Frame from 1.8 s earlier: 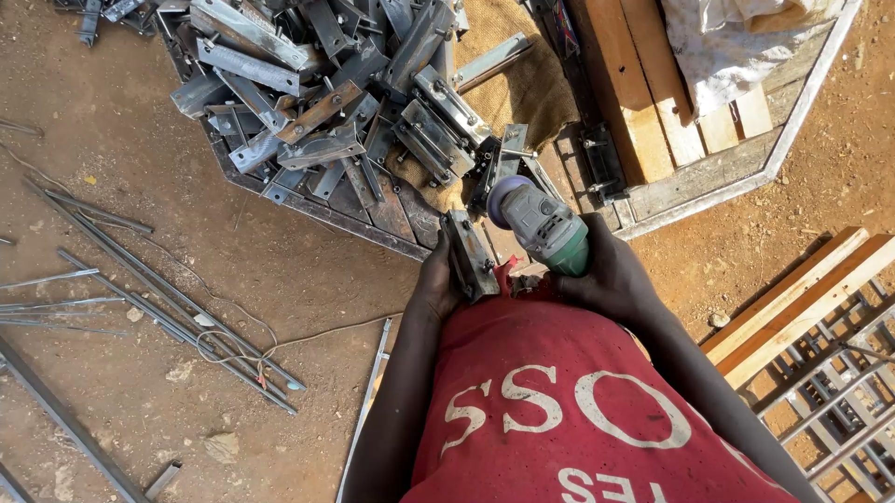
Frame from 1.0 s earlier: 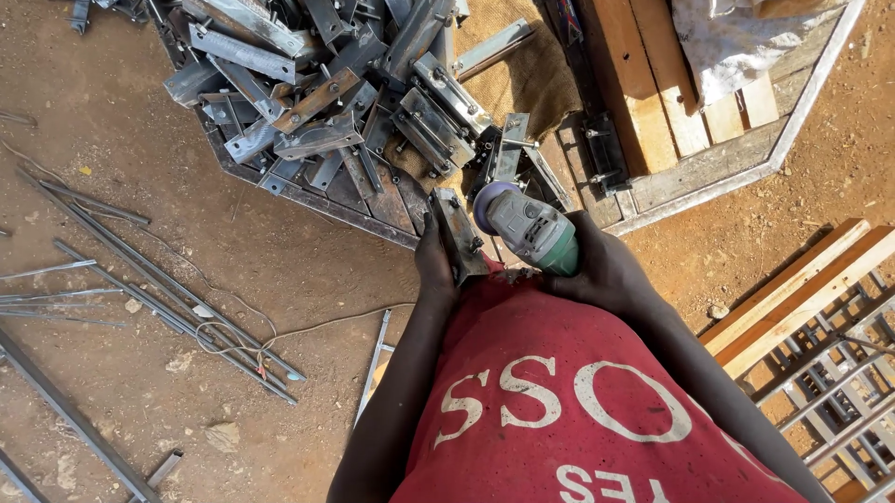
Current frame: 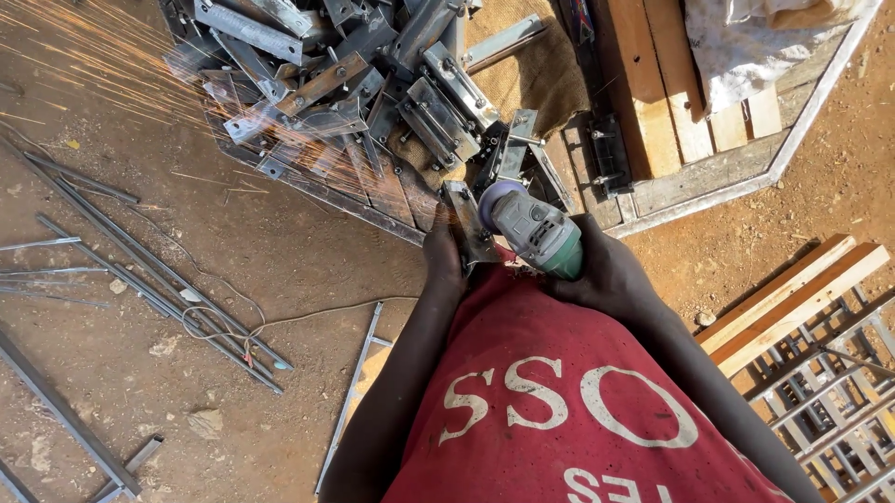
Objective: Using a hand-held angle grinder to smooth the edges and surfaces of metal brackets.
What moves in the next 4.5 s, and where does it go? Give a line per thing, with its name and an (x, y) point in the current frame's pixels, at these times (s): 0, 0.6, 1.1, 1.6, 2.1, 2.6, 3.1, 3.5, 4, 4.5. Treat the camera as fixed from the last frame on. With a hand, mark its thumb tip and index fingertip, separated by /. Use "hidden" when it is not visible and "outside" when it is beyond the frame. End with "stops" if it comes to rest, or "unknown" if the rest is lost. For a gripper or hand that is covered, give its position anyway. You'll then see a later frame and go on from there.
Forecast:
green and grey angle grinder: (544, 236) (547, 236) (549, 237) (550, 234) (549, 235) (547, 238) (546, 241) (556, 224) (578, 206) (586, 174)
bolted steel angle bracket: (468, 224) (462, 210) (465, 213) (473, 220) (472, 220) (475, 222) (468, 222) (456, 202) (439, 114) (369, 78)
left hand: (442, 195)/(465, 218) (438, 193)/(451, 192) (437, 186)/(450, 201) (445, 193)/(461, 212) (452, 189)/(464, 222) (452, 187)/(467, 215) (441, 194)/(457, 213) (413, 181)/(435, 190) (406, 84)/(408, 70) (296, 73)/(315, 49)
right hand: (542, 284)/(564, 226) (538, 287)/(568, 226) (542, 284)/(570, 227) (543, 281)/(573, 227) (543, 283)/(570, 225) (542, 286)/(566, 229) (537, 287)/(565, 231) (546, 270)/(572, 214) (577, 256)/(562, 187) (568, 233)/(572, 166)

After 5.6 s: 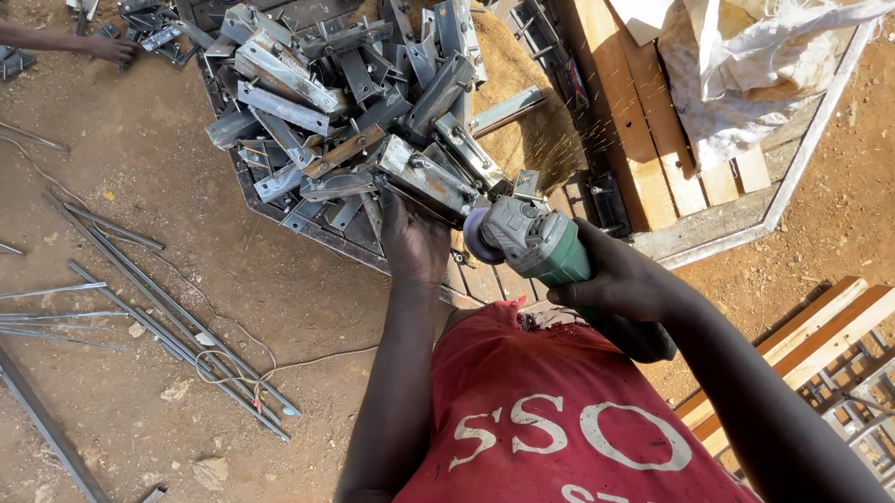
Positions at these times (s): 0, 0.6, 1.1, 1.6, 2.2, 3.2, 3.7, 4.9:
green and grey angle grinder: (555, 254) (563, 259) (566, 252) (573, 244) (564, 259) (567, 267) (562, 269) (568, 285)
bolted steel angle bracket: (428, 182) (434, 192) (428, 192) (427, 199) (452, 209) (460, 212) (474, 233) (483, 249)
left hand: (386, 181)/(399, 157) (398, 193)/(411, 171) (387, 194)/(408, 174) (377, 199)/(397, 180) (426, 192)/(433, 201) (440, 194)/(448, 199) (461, 207)/(463, 214) (466, 219)/(469, 219)
right hand: (539, 305)/(548, 250) (541, 305)/(553, 256) (544, 298)/(567, 252) (560, 289)/(591, 248) (561, 306)/(590, 257) (567, 316)/(595, 260) (576, 315)/(591, 258) (587, 330)/(589, 269)

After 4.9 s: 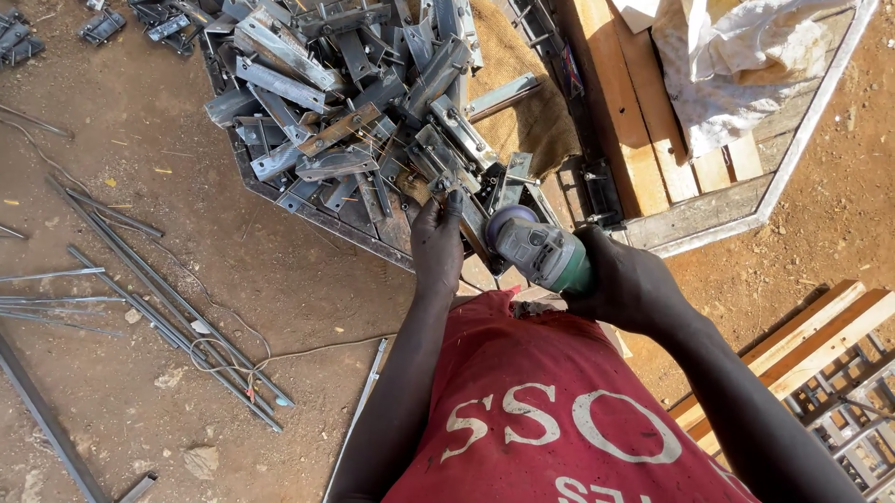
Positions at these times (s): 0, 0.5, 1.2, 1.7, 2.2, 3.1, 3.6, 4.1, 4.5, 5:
green and grey angle grinder: (554, 260) (552, 262) (614, 228) (678, 205) (680, 191) (664, 193) (665, 186) (665, 186) (654, 197) (613, 216)
bolted steel angle bracket: (471, 224) (473, 233) (535, 267) (566, 226) (580, 193) (539, 245) (549, 240) (506, 252) (523, 287) (544, 249)
left hand: (454, 192)/(459, 194) (454, 204)/(455, 202) (552, 253)/(544, 249) (576, 234)/(568, 224) (590, 189)/(579, 197) (533, 220)/(519, 220) (509, 223)/(502, 194) (478, 228)/(482, 231) (518, 267)/(498, 259) (548, 251)/(535, 236)
right hand: (572, 304)/(575, 244) (570, 309)/(574, 248) (617, 277)/(640, 223) (676, 254)/(693, 205) (661, 241)/(685, 195) (652, 238)/(671, 195) (653, 224)/(672, 186) (654, 230)/(671, 191) (651, 242)/(666, 200) (640, 258)/(633, 204)

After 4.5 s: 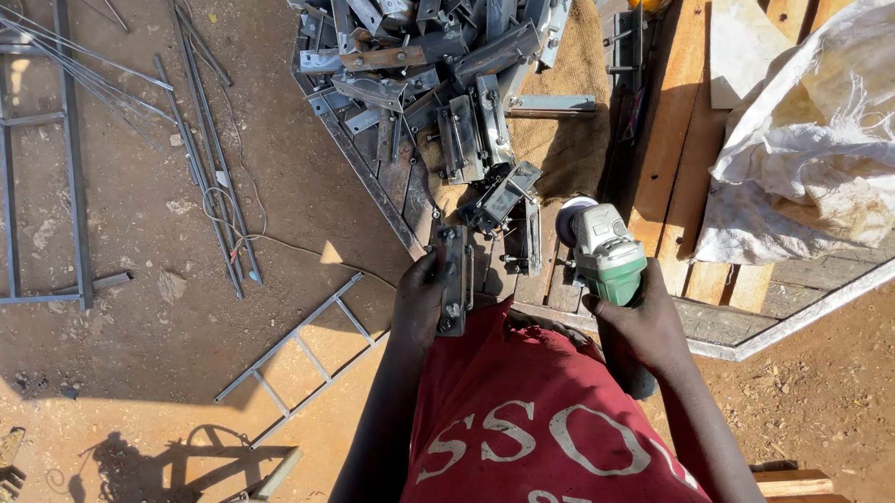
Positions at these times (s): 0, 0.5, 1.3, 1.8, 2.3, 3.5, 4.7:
green and grey angle grinder: (613, 264) (562, 259) (566, 243) (628, 231) (587, 186) (582, 186) (557, 169)
bolted steel angle bracket: (452, 279) (489, 256) (491, 247) (475, 242) hidden (456, 264) (340, 241)
left hand: (454, 258)/(448, 244) (490, 260)/(488, 240) (487, 247)/(490, 232) (489, 248)/(460, 217) (560, 281)/(541, 227) (442, 231)/(428, 216) (338, 235)/(330, 224)
right hand: (583, 302)/(625, 274) (561, 310)/(588, 259) (561, 291)/(593, 248) (592, 267)/(635, 236) (579, 170)/(585, 173) (574, 187)/(563, 194) (539, 193)/(579, 171)

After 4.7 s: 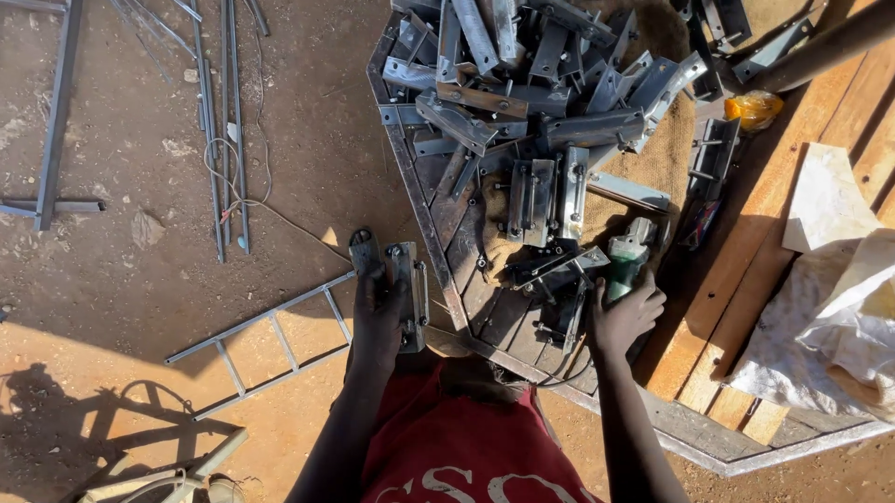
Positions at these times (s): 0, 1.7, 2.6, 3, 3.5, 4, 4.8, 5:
bolted steel angle bracket: (396, 286) outside outside outside outside outside outside outside
left hand: (396, 280)/(388, 264) outside outside outside outside outside outside outside
right hand: (602, 282)/(648, 274) (359, 39)/(368, 36) outside outside outside outside outside outside

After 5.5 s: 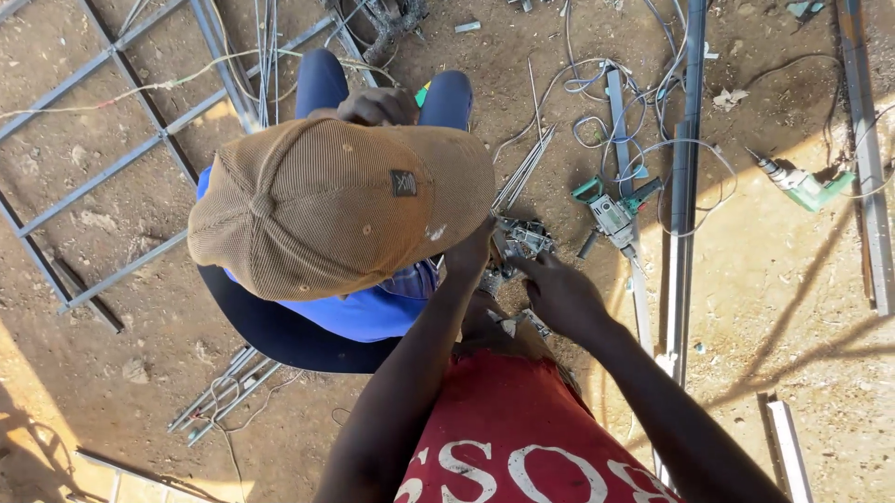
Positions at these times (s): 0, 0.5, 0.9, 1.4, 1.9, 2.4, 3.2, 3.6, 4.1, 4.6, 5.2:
bolted steel angle bracket: (498, 242) (489, 233) (493, 229) (490, 234) (486, 291) (359, 394) outside outside outside outside outside
left hand: (498, 215)/(483, 205) (493, 220)/(482, 229) (486, 215)/(474, 221) (483, 221)/(479, 226) (480, 284)/(484, 287) (348, 389)/(354, 378) outside outside outside outside outside
right hand: (527, 282)/(509, 261) (528, 304)/(512, 276) (531, 283)/(527, 257) (553, 243)/(549, 233) (519, 241)/(515, 247) (410, 328)/(413, 332) outside outside outside outside outside

